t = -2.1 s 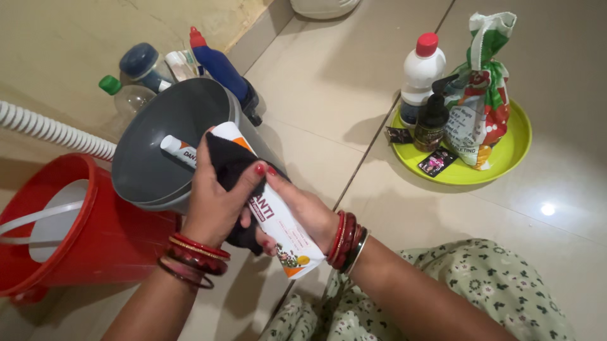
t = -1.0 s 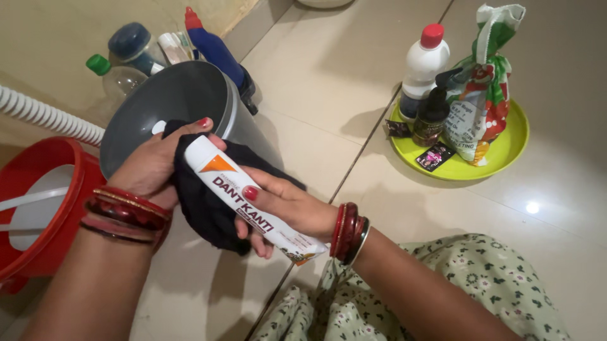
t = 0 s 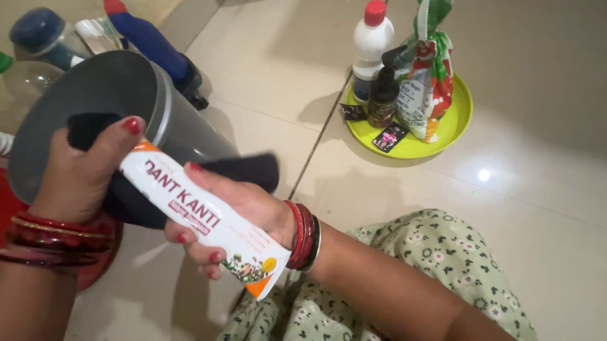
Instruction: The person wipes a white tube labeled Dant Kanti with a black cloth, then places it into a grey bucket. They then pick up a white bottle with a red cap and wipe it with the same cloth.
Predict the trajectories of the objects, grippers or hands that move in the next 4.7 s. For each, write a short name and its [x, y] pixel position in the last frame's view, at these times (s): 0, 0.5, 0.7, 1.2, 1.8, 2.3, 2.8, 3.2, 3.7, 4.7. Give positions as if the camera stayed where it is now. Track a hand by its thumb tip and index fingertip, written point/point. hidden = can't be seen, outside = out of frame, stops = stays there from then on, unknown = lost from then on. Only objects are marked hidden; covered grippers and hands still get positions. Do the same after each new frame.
large white Dant Kanti toothpaste tube: [197, 214] [183, 205] [195, 197] [222, 167] [213, 197] [246, 188] [219, 173] [170, 181] [144, 171] [115, 166]
black cloth: [138, 194] [145, 227] [160, 204] [203, 183] [211, 161] [216, 128] [168, 211] [161, 212] [141, 214] [127, 216]
left hand: [137, 121]/[142, 127] [120, 109]/[113, 142] [119, 106]/[119, 140] [232, 189]/[205, 134] [195, 153]/[178, 117] [230, 184]/[220, 136] [140, 127]/[160, 139] [113, 113]/[128, 122] [74, 114]/[92, 120] [22, 119]/[56, 121]
right hand: [193, 169]/[153, 201] [179, 185]/[170, 166] [205, 174]/[188, 173] [234, 149]/[204, 164] [214, 170]/[197, 201] [227, 138]/[203, 178] [227, 144]/[175, 177] [176, 187]/[173, 194] [176, 219]/[180, 171] [180, 209]/[176, 160]

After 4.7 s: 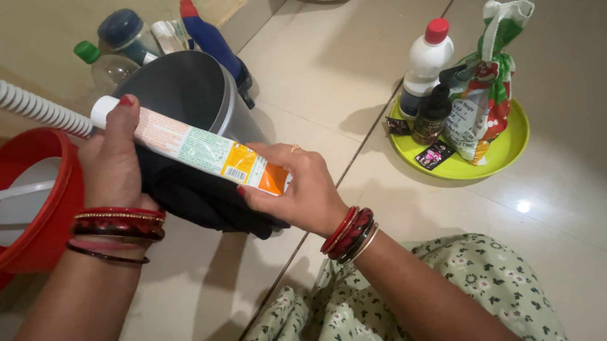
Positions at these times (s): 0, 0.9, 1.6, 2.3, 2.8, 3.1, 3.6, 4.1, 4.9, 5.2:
large white Dant Kanti toothpaste tube: [193, 147] [200, 155] [205, 157] [180, 149] [194, 159] [194, 168] [247, 165] [288, 139] [297, 103] [302, 174]
black cloth: [194, 194] [203, 200] [208, 203] [194, 198] [190, 204] [186, 205] [220, 189] [238, 141] [318, 168] [288, 141]
left hand: [127, 97]/[147, 101] [143, 110]/[151, 113] [146, 110]/[158, 112] [101, 100]/[120, 106] [134, 105]/[153, 113] [132, 110]/[159, 117] [196, 109]/[213, 126] [217, 121]/[212, 84] [325, 192]/[333, 153] [297, 143]/[292, 104]
right hand: [246, 193]/[245, 148] [243, 197]/[251, 146] [238, 196]/[241, 156] [251, 199]/[248, 156] [234, 206]/[244, 164] [236, 204]/[234, 184] [272, 147]/[230, 159] [304, 126]/[277, 125] [321, 117]/[287, 115] [316, 127]/[287, 125]

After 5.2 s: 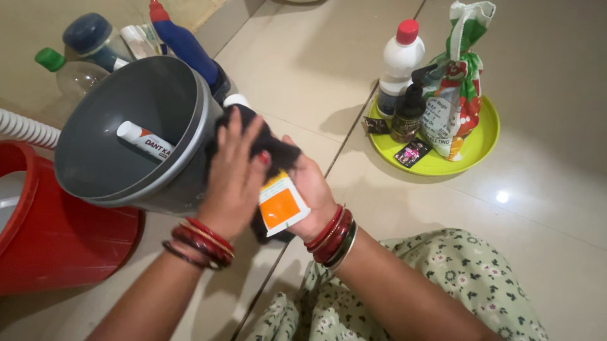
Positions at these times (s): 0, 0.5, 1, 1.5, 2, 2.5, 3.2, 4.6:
large white Dant Kanti toothpaste tube: [273, 185] [296, 138] [292, 136] [289, 139] [281, 146] [280, 137] [283, 143] [269, 142]
black cloth: [256, 152] [227, 164] [249, 211] [239, 203] [240, 210] [238, 208] [233, 211] [233, 219]
left hand: [265, 154]/[259, 114] [150, 151]/[173, 148] [192, 160]/[221, 167] [228, 166]/[228, 159] [244, 182]/[224, 174] [215, 182]/[203, 157] [210, 175]/[207, 158] [203, 169]/[208, 177]
right hand: [285, 136]/[254, 135] [310, 131]/[295, 120] [275, 139]/[294, 116] [262, 151]/[281, 130] [258, 158]/[272, 138] [250, 168]/[268, 128] [245, 167]/[253, 133] [239, 169]/[235, 150]

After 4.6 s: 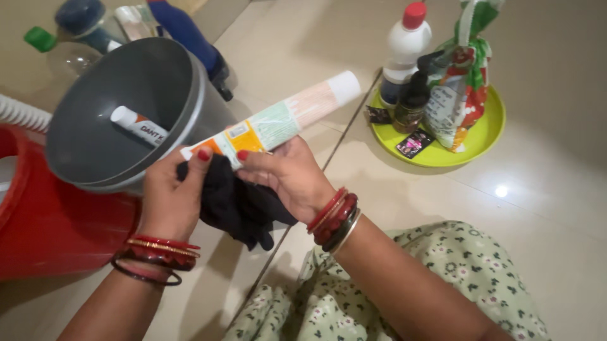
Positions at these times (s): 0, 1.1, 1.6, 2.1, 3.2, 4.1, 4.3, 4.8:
large white Dant Kanti toothpaste tube: [273, 125] [292, 134] [288, 137] [284, 141] [282, 167] [263, 154] [266, 200] [263, 181]
black cloth: [235, 204] [231, 174] [222, 186] [229, 185] [218, 195] [333, 175] [293, 158] [255, 205]
left hand: [205, 151]/[210, 160] [204, 163]/[192, 124] [195, 155]/[206, 149] [228, 175]/[208, 147] [177, 142]/[178, 136] [328, 197]/[344, 173] [285, 151]/[298, 144] [262, 127]/[269, 121]
right hand: [242, 152]/[238, 132] [267, 136]/[260, 123] [263, 150]/[259, 129] [254, 146]/[256, 136] [297, 116]/[263, 130] [288, 128]/[252, 125] [279, 140]/[241, 146] [293, 124]/[246, 131]

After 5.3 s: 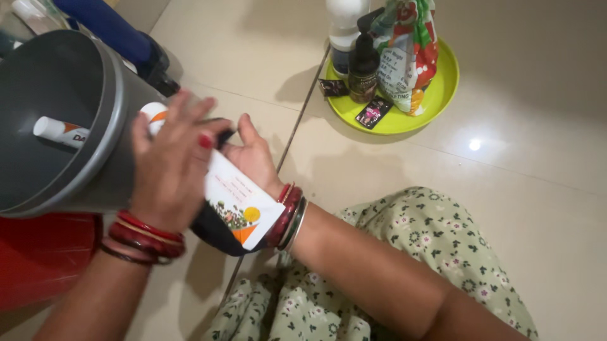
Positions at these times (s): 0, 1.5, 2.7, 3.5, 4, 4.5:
large white Dant Kanti toothpaste tube: [223, 185] [184, 168] [198, 170] [208, 180] [248, 180] [208, 206]
black cloth: [213, 225] [156, 192] [186, 203] [215, 221] [184, 225] [207, 229]
left hand: [208, 131]/[230, 124] [104, 83]/[136, 119] [154, 154]/[144, 128] [190, 165]/[181, 161] [169, 163]/[166, 188] [177, 166]/[153, 183]
right hand: [240, 117]/[180, 141] [173, 199]/[170, 163] [193, 195]/[201, 173] [204, 205]/[214, 189] [202, 200]/[192, 180] [184, 238]/[179, 215]

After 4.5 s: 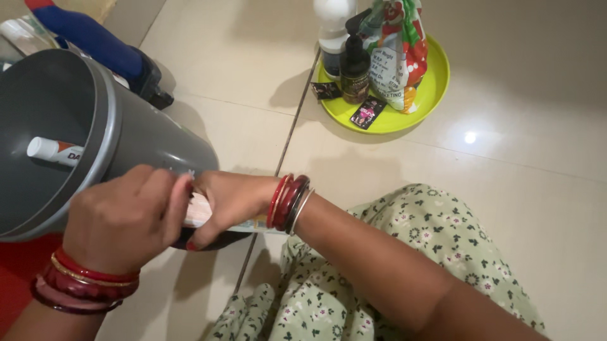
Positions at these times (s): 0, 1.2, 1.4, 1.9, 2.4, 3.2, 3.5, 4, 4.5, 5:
large white Dant Kanti toothpaste tube: [213, 216] [238, 195] [240, 187] [213, 184] [219, 188] [211, 155] [194, 180] [236, 175] [240, 129] [209, 160]
black cloth: [213, 239] [223, 234] [213, 236] [204, 233] [211, 235] [205, 222] [179, 210] [195, 182] [186, 203] [148, 199]
left hand: [181, 179]/[158, 197] [174, 188]/[177, 173] [179, 200]/[177, 184] [163, 204]/[165, 175] [162, 196]/[164, 186] [169, 194]/[163, 181] [115, 183]/[111, 142] [179, 216]/[189, 187] [96, 176]/[124, 183] [84, 184]/[86, 156]
right hand: [191, 249]/[185, 226] [212, 206]/[209, 192] [218, 200]/[212, 186] [203, 192]/[201, 175] [214, 201]/[201, 180] [193, 185]/[192, 161] [173, 212]/[178, 186] [194, 151]/[203, 143] [214, 140]/[228, 128] [205, 175]/[197, 140]

